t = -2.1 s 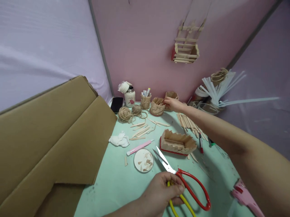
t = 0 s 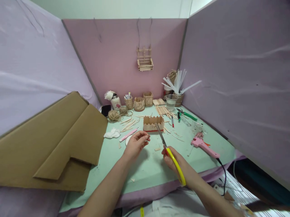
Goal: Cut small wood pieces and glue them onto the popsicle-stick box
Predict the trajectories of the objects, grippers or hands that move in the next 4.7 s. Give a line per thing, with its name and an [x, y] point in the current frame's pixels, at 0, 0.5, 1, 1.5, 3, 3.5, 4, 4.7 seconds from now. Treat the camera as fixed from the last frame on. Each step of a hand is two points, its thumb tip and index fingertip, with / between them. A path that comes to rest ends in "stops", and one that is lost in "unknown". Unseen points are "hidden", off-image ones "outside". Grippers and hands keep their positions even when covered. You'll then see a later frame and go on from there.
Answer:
red and yellow scissors: [166, 148] [162, 151] [162, 152] [163, 154] [174, 164] [174, 164] [176, 167] [178, 162]
small wood piece: [149, 136] [146, 134] [148, 138] [149, 139] [159, 149] [159, 150] [162, 151] [161, 149]
left hand: [149, 136]/[148, 136] [146, 135]/[146, 134] [151, 140]/[149, 138] [152, 141]/[150, 139] [162, 150]/[161, 148] [162, 150]/[161, 148] [163, 152]/[162, 150] [161, 150]/[160, 147]
right hand: [163, 156]/[166, 158] [157, 160]/[161, 157] [159, 165]/[162, 153] [160, 167]/[164, 158] [171, 174]/[176, 168] [171, 173]/[176, 168] [175, 173]/[180, 173] [175, 168]/[181, 173]

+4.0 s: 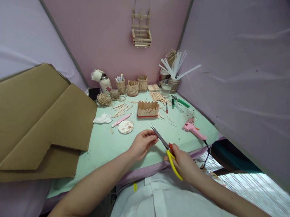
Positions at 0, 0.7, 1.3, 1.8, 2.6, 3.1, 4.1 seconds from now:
right hand: [167, 154]/[171, 154] [168, 150]/[173, 154] [166, 156]/[169, 152] [164, 155]/[170, 148] [168, 156]/[170, 153] [169, 156]/[171, 149] [169, 157]/[173, 152]

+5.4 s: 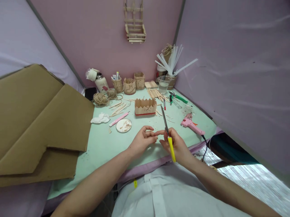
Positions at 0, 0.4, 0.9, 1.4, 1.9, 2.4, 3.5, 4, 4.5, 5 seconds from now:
red and yellow scissors: [169, 136] [171, 136] [172, 135] [170, 134] [167, 139] [168, 140] [173, 135] [168, 136] [167, 142] [168, 143]
left hand: [158, 137]/[153, 130] [157, 136]/[152, 129] [159, 138]/[157, 133] [159, 137]/[158, 137] [153, 135]/[154, 133] [153, 135]/[154, 133] [160, 139]/[158, 141] [155, 133]/[154, 134] stops
right hand: [160, 141]/[166, 138] [162, 140]/[165, 137] [161, 139]/[167, 136] [160, 140]/[166, 136] [166, 153]/[171, 142] [167, 154]/[173, 144] [162, 140]/[165, 136] [164, 146]/[171, 140] [166, 154]/[173, 147] [167, 150]/[174, 147]

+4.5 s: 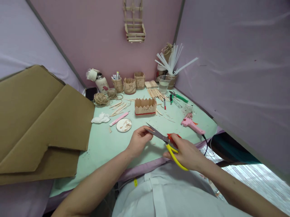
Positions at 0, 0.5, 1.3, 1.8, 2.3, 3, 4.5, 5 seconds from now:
red and yellow scissors: [167, 141] [168, 142] [170, 131] [171, 130] [169, 130] [166, 139] [171, 141] [171, 141]
small wood piece: [152, 133] [152, 133] [157, 134] [158, 136] [158, 137] [151, 133] [152, 134] [153, 135]
left hand: [152, 135]/[153, 133] [153, 135]/[154, 133] [158, 134]/[158, 136] [159, 135]/[158, 138] [159, 137]/[158, 139] [152, 132]/[153, 131] [153, 137]/[155, 134] [153, 137]/[156, 134]
right hand: [166, 153]/[173, 146] [167, 150]/[174, 147] [159, 135]/[162, 131] [160, 136]/[163, 132] [160, 137]/[165, 134] [164, 148]/[171, 142] [170, 148]/[175, 143] [169, 148]/[174, 143]

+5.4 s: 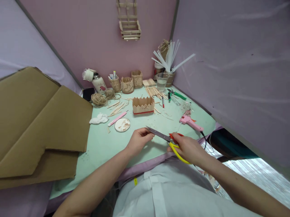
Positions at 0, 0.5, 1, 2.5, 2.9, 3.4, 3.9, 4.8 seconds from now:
red and yellow scissors: [170, 140] [169, 127] [168, 129] [164, 138] [165, 138] [165, 138] [168, 137] [164, 137]
left hand: [154, 135]/[155, 134] [154, 131]/[155, 133] [154, 131]/[156, 134] [150, 131]/[150, 129] [151, 131]/[151, 130] [151, 131]/[151, 130] [152, 130]/[152, 130] [150, 129]/[150, 128]
right hand: [169, 145]/[174, 144] [156, 133]/[159, 128] [156, 132]/[160, 130] [162, 145]/[169, 141] [164, 143]/[170, 141] [163, 144]/[170, 142] [166, 143]/[172, 144] [161, 144]/[167, 140]

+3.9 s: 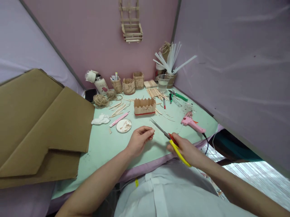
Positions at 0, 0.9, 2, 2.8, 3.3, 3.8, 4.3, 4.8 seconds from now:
red and yellow scissors: [170, 138] [165, 138] [172, 130] [167, 126] [164, 128] [168, 127] [166, 129] [165, 130]
small wood piece: [154, 131] [151, 131] [157, 135] [156, 134] [150, 129] [143, 127] hidden hidden
left hand: [154, 131]/[153, 131] [152, 130]/[152, 129] [159, 135]/[158, 137] [156, 134]/[156, 135] [151, 128]/[150, 130] [143, 125]/[145, 126] [140, 124]/[142, 126] [151, 130]/[150, 131]
right hand: [167, 145]/[174, 145] [162, 145]/[169, 141] [158, 134]/[164, 132] [162, 135]/[166, 132] [168, 134]/[169, 134] [171, 133]/[174, 133] [169, 133]/[172, 135] [167, 134]/[170, 135]

